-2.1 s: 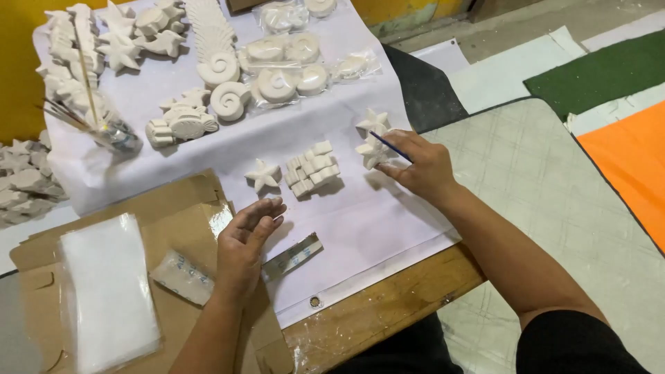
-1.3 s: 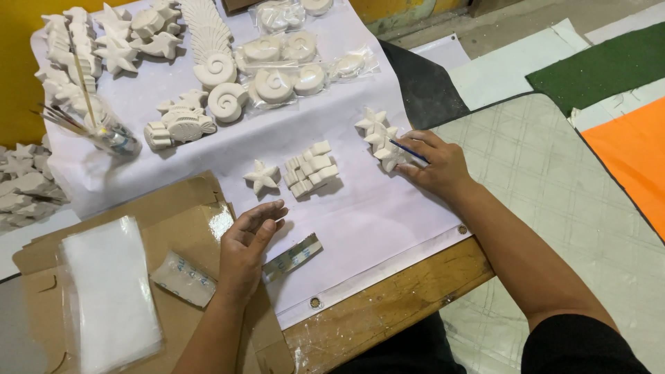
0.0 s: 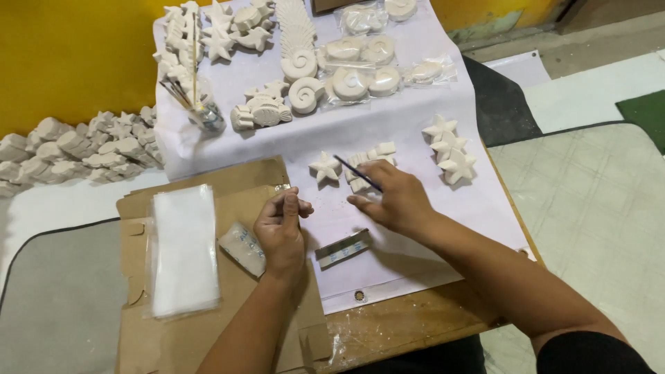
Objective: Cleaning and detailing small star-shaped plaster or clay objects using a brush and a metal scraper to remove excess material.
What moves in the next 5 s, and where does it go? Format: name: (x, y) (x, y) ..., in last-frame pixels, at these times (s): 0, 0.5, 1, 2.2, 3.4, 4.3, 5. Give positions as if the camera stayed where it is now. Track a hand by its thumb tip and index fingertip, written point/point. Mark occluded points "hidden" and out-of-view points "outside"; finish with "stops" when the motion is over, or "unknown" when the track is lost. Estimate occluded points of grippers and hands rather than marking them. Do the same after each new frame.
blue-handled paintbrush: (362, 176) (307, 166) (338, 181) (378, 200) (374, 208) stops
white plaster star: (325, 167) (306, 169) (304, 185) (305, 187) (309, 188) stops
left hand: (291, 195)/(296, 189) (270, 194)/(278, 183) (279, 194)/(304, 174) (281, 185)/(314, 186) (290, 189)/(321, 191) (295, 189)/(320, 187) (299, 192)/(322, 190)
right hand: (353, 197)/(358, 171) (314, 183)/(316, 161) (309, 199)/(308, 175) (346, 192)/(334, 196) (343, 200)/(334, 199) (345, 197)/(335, 199) (350, 197)/(337, 197)

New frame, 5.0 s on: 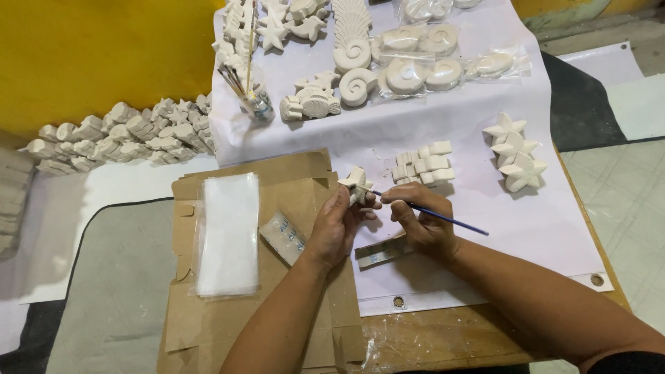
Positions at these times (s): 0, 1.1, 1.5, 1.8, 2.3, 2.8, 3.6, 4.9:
left hand: (341, 188)/(366, 187) (334, 185)/(358, 176) (338, 186)/(357, 172) (336, 184)/(355, 175) (334, 184)/(355, 174) (332, 184)/(355, 173) (349, 191)/(358, 178) (368, 203)/(360, 183)
right hand: (397, 198)/(383, 196) (401, 195)/(389, 193) (404, 195)/(392, 194) (403, 197)/(388, 200) (392, 203)/(383, 205) (388, 207)/(377, 209) (397, 200)/(386, 194) (396, 209)/(388, 208)

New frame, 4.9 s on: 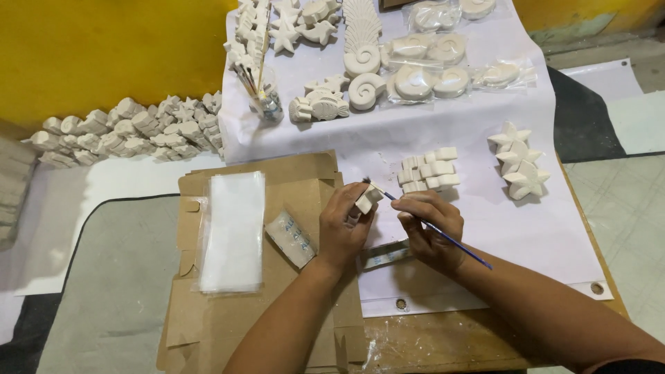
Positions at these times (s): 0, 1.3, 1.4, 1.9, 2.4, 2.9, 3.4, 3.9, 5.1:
blue-handled paintbrush: (428, 223) (440, 222) (431, 225) (434, 222) (436, 223) (438, 224) (445, 212) (455, 214) (434, 221)
right hand: (403, 211)/(395, 210) (413, 214)/(400, 215) (405, 213)/(397, 211) (404, 216)/(391, 214) (408, 213)/(397, 208) (409, 213)/(398, 212) (422, 210)/(402, 214) (434, 211)/(413, 211) (407, 217)/(394, 217)

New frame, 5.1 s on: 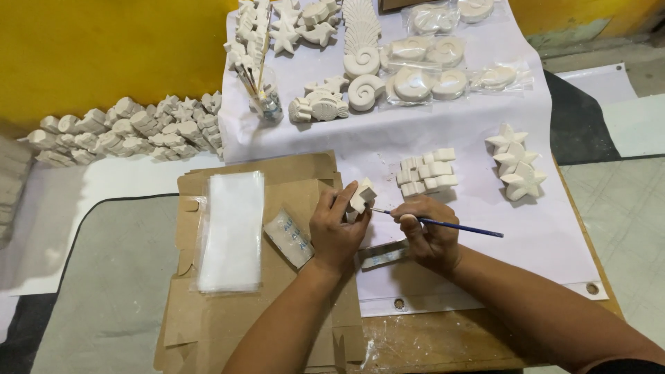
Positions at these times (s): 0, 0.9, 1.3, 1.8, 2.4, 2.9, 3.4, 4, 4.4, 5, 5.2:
blue-handled paintbrush: (433, 221) (432, 223) (432, 220) (430, 225) (433, 215) (434, 209) (428, 229) (437, 216) (426, 234) (415, 221) (425, 224)
right hand: (406, 216)/(393, 217) (406, 213)/(391, 211) (407, 211)/(392, 210) (399, 212)/(389, 209) (411, 206)/(396, 208) (413, 202)/(396, 207) (399, 220)/(385, 217) (416, 210)/(395, 211) (393, 221)/(383, 216) (396, 208)/(385, 201) (396, 212)/(384, 209)

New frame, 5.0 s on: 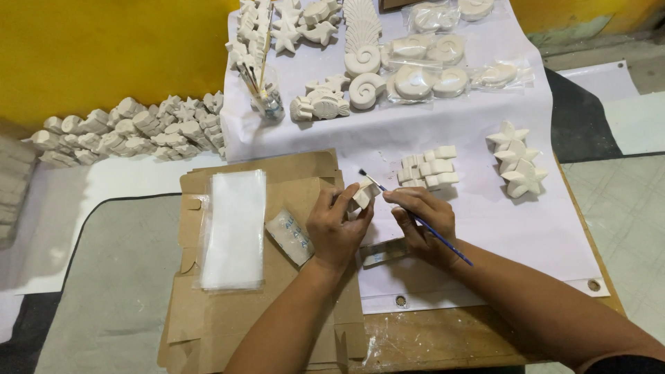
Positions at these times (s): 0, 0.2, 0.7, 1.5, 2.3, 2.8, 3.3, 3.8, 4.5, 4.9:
blue-handled paintbrush: (417, 218) (427, 221) (433, 214) (445, 212) (429, 223) (428, 217) (427, 220) (424, 215) (422, 221) (431, 210)
right hand: (397, 206)/(386, 199) (398, 209)/(386, 207) (406, 205)/(395, 204) (426, 207)/(404, 209) (399, 215)/(388, 214) (401, 207)/(389, 210) (399, 209)/(387, 207) (400, 211)/(384, 216) (396, 215)/(380, 214) (407, 204)/(391, 204)

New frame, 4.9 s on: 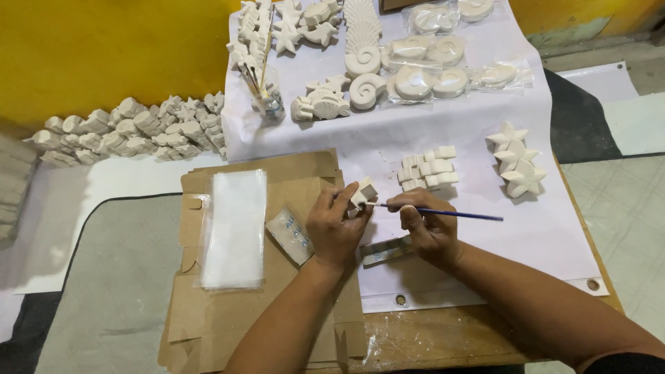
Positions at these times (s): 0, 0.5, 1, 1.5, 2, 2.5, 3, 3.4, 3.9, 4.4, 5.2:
blue-handled paintbrush: (430, 211) (436, 210) (431, 234) (423, 234) (408, 205) (417, 201) (398, 198) (416, 218) (412, 214) (402, 230) (336, 268)
white plaster star: (362, 194) (360, 197) (362, 200) (360, 199) (367, 200) (382, 185) (366, 192) (356, 180) (354, 180) (337, 173) (304, 164)
left hand: (374, 200)/(355, 186) (371, 199)/(355, 189) (363, 201)/(353, 195) (362, 203)/(351, 192) (370, 207)/(362, 193) (361, 204)/(339, 169) (367, 198)/(366, 182) (332, 186)/(351, 170) (338, 187)/(344, 166) (322, 180)/(328, 161) (288, 175)/(302, 158)
right hand: (407, 205)/(390, 205) (411, 201)/(396, 205) (401, 225)/(389, 222) (391, 223)/(381, 220) (377, 219)/(385, 180) (387, 209)/(405, 177) (373, 210)/(383, 179) (395, 212)/(372, 207) (394, 207)/(372, 204) (380, 221)/(367, 216) (382, 253)/(382, 237)

